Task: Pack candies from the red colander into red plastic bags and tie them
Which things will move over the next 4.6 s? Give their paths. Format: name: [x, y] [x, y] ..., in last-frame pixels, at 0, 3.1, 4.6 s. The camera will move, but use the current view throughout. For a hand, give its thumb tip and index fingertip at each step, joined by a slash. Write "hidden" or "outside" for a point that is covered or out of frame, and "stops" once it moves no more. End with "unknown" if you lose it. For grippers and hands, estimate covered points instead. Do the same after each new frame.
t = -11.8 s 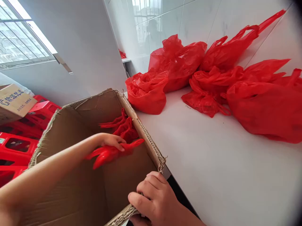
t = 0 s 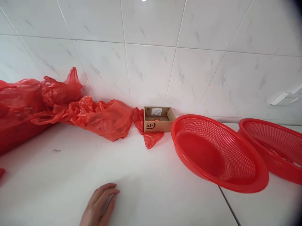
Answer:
left hand: [115, 197]/[118, 193] [165, 221]/[165, 202] outside

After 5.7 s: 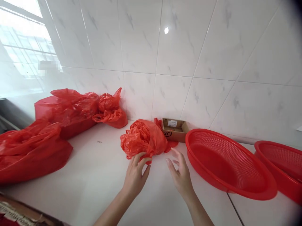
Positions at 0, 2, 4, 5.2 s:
crumpled bunch of red plastic bags: hidden [171, 153] [142, 150] [142, 150]
empty red plastic bag: hidden [175, 172] [166, 182] [169, 181]
left hand: [147, 165]/[151, 160] [167, 172]/[168, 159] [158, 181]/[161, 185] [125, 171]/[126, 170]

